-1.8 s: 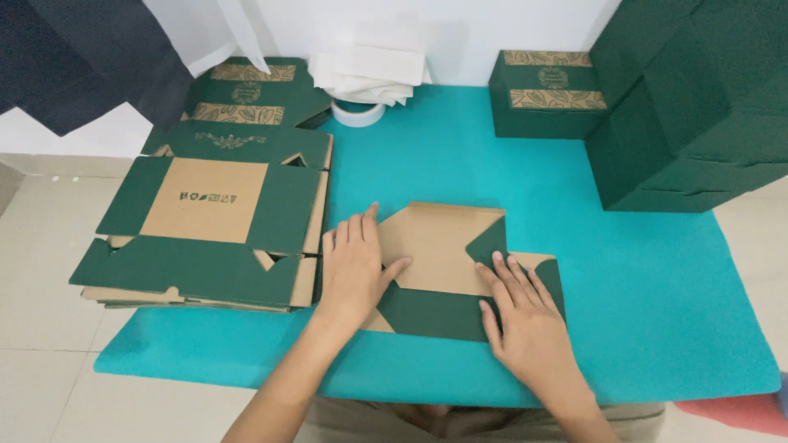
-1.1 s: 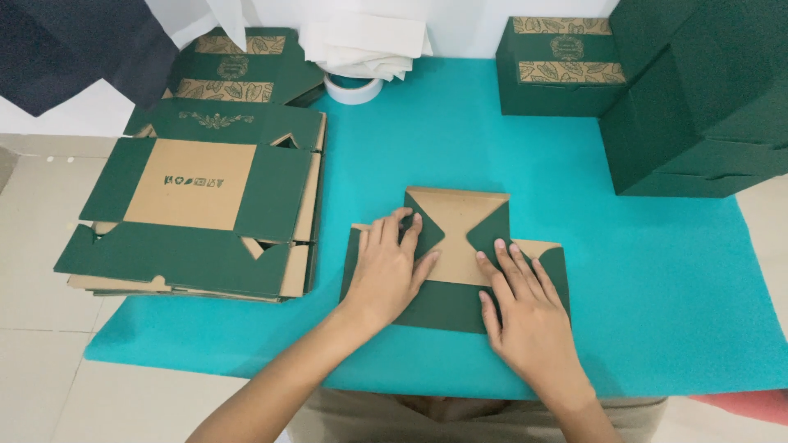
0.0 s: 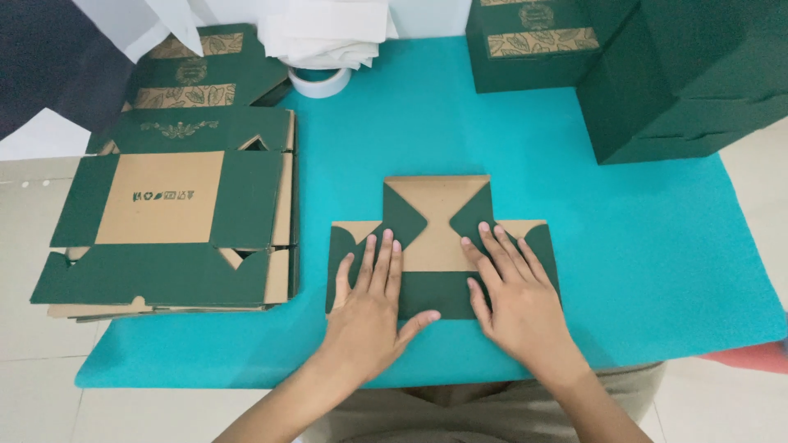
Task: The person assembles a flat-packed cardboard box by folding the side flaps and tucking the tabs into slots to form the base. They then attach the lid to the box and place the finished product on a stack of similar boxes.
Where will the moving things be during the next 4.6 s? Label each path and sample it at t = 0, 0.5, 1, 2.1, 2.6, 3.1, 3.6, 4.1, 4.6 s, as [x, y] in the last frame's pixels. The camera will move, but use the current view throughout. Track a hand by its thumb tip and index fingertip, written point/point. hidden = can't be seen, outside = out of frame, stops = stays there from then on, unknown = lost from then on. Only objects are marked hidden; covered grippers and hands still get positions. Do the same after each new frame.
green and brown cardboard box: [441, 256] [442, 258] [443, 260] [449, 253] [471, 222] [443, 232] [444, 225] [450, 229] [443, 222]
left hand: [437, 314]/[398, 244] [400, 229]/[403, 155] [401, 225]/[415, 194] [405, 324]/[346, 266] [442, 309]/[455, 243] [318, 221]/[326, 226] [451, 339]/[438, 300] [505, 343]/[488, 257] [485, 262]/[471, 245]
right hand: [469, 280]/[464, 240] [485, 239]/[491, 171] [477, 234]/[466, 197] [473, 188]/[465, 174] [560, 148]/[551, 131] [593, 202]/[601, 167] [586, 233]/[601, 204] [536, 289]/[534, 234] [538, 291]/[555, 268]

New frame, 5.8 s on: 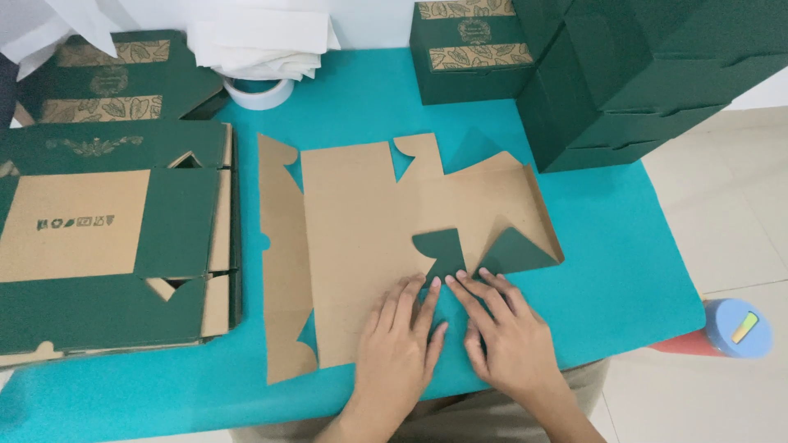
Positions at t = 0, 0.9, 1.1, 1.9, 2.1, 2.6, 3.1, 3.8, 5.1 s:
green and brown cardboard box: [396, 234] [383, 236] [383, 226] [385, 231] [381, 228] [381, 229] [382, 231] [372, 232] [377, 227]
left hand: [447, 325]/[437, 281] [363, 358]/[342, 302] [344, 318]/[321, 295] [380, 335]/[387, 290] [404, 329]/[389, 291] [396, 337]/[370, 284] [370, 359]/[330, 297] [261, 320]/[262, 303] [308, 351]/[289, 305]
right hand: [471, 322]/[449, 280] [437, 325]/[424, 289] [439, 326]/[417, 299] [430, 325]/[404, 288] [419, 329]/[400, 291] [410, 333]/[392, 292] [405, 339]/[391, 294] stops

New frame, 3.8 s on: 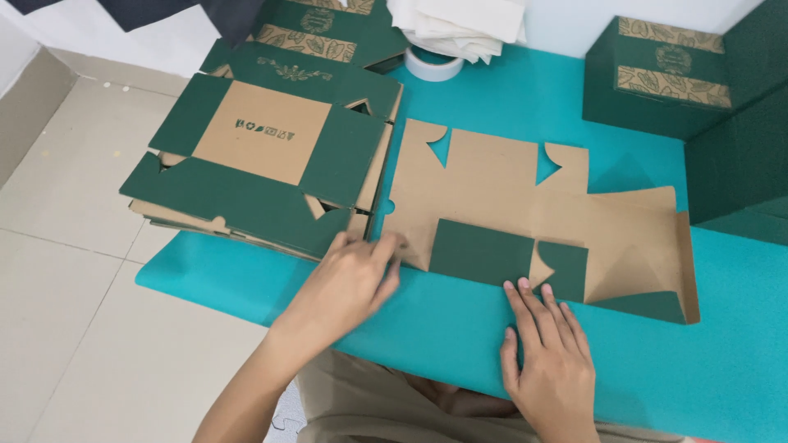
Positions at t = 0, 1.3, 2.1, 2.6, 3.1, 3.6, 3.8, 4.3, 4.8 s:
green and brown cardboard box: [523, 221] [526, 219] [537, 214] [546, 223] [557, 250] [552, 250] [544, 249] [526, 258] [514, 266]
left hand: [394, 265]/[399, 250] [421, 308]/[422, 261] [412, 287]/[396, 249] [439, 300]/[433, 261] [460, 239]/[463, 202] [532, 387]/[503, 309] [508, 348]/[498, 298] [455, 334]/[446, 284] [439, 383]/[469, 344]
right hand: [511, 330]/[508, 286] [511, 329]/[510, 285] [516, 326]/[511, 281] [670, 316]/[693, 281] [577, 392]/[588, 387] [697, 352]/[694, 317] [653, 376]/[643, 339] [626, 387]/[608, 346] [541, 146]/[529, 116]

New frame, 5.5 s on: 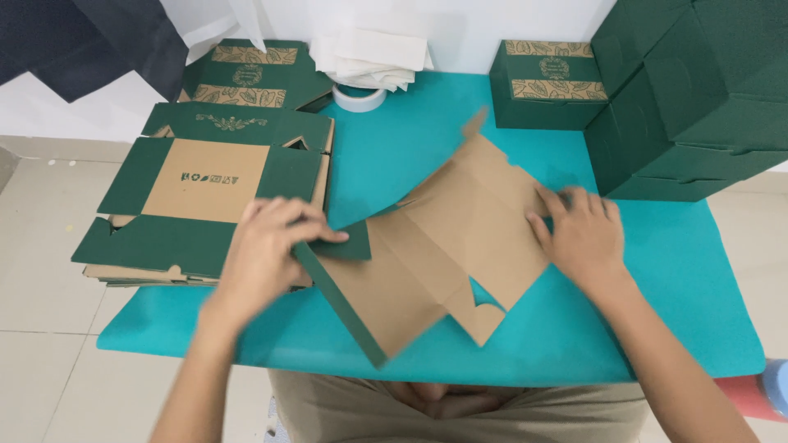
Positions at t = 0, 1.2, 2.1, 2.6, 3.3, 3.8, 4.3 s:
green and brown cardboard box: [431, 246] [438, 226] [433, 220] [427, 223] [430, 216] stops
left hand: [297, 261]/[335, 244] [525, 327]/[532, 264] [532, 317]/[547, 266] [531, 320]/[533, 264] [468, 260]/[469, 246] [463, 252]/[464, 221] [502, 314]/[504, 255]
right hand: [530, 216]/[543, 192] [553, 326]/[558, 278] [561, 255]/[571, 236] [554, 281]/[547, 263] [550, 284]/[552, 270] [530, 285]/[530, 260] [527, 284]/[520, 260]

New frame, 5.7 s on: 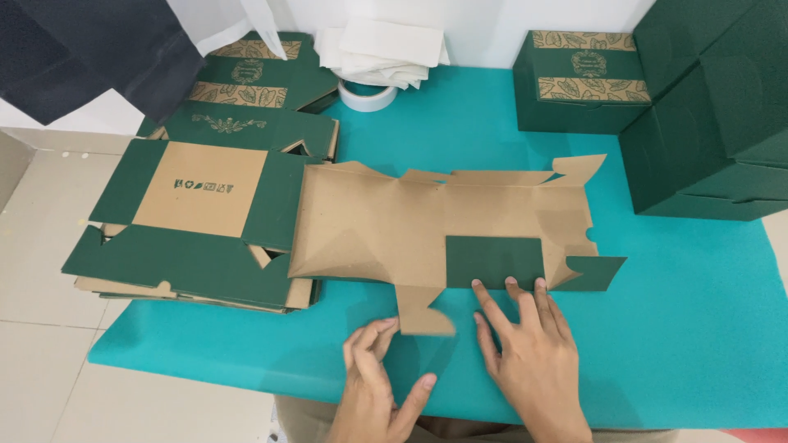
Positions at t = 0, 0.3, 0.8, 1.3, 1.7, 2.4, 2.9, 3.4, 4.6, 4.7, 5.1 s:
green and brown cardboard box: [443, 231] [444, 228] [445, 228] [451, 230] [443, 227] [436, 227] [437, 228] [436, 226] [444, 228] [444, 229] [429, 247]
left hand: [428, 374]/[394, 324] [469, 363]/[425, 283] [470, 333]/[438, 278] [485, 315]/[470, 256] [496, 284]/[480, 268] [496, 277]/[471, 293] [492, 276]/[484, 281] [494, 276]/[488, 280] [425, 293]/[411, 287] [422, 298]/[419, 294] [428, 309]/[434, 301]
right hand: [478, 321]/[476, 284] [478, 319]/[476, 284] [482, 318]/[478, 284] [597, 319]/[616, 296] [614, 296]/[620, 281] [577, 285]/[583, 281] [565, 278]/[567, 275] [556, 280]/[556, 275] [549, 288]/[545, 280] [550, 290]/[546, 281] [540, 298]/[532, 290]

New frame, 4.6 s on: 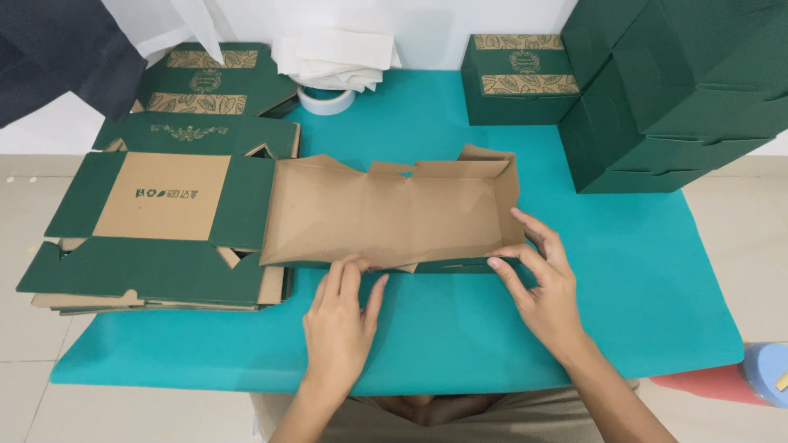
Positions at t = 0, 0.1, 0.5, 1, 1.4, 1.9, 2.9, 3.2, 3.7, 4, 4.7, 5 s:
green and brown cardboard box: [396, 215] [396, 216] [384, 233] [382, 240] [385, 239] [389, 238] [461, 216] [466, 211] [442, 187] [433, 186] [431, 210] [435, 208]
left hand: [383, 277]/[370, 273] [381, 282]/[377, 278] [386, 290]/[391, 283] [397, 293]/[416, 279] [390, 282]/[425, 264] [428, 286]/[446, 268] [390, 197]/[411, 195] [553, 346]/[482, 239] [403, 261]/[431, 226] [386, 275]/[394, 249] [392, 272]/[376, 272] [391, 270]/[377, 271]
right hand: [495, 262]/[492, 255] [496, 263]/[493, 256] [487, 271]/[480, 265] [474, 283]/[477, 279] [472, 284]/[474, 281] [473, 285]/[472, 281] [371, 312]/[375, 271] [422, 401]/[405, 391] [514, 283]/[497, 275] [456, 215]/[454, 193] [469, 259]/[473, 258] [489, 268]/[498, 265]

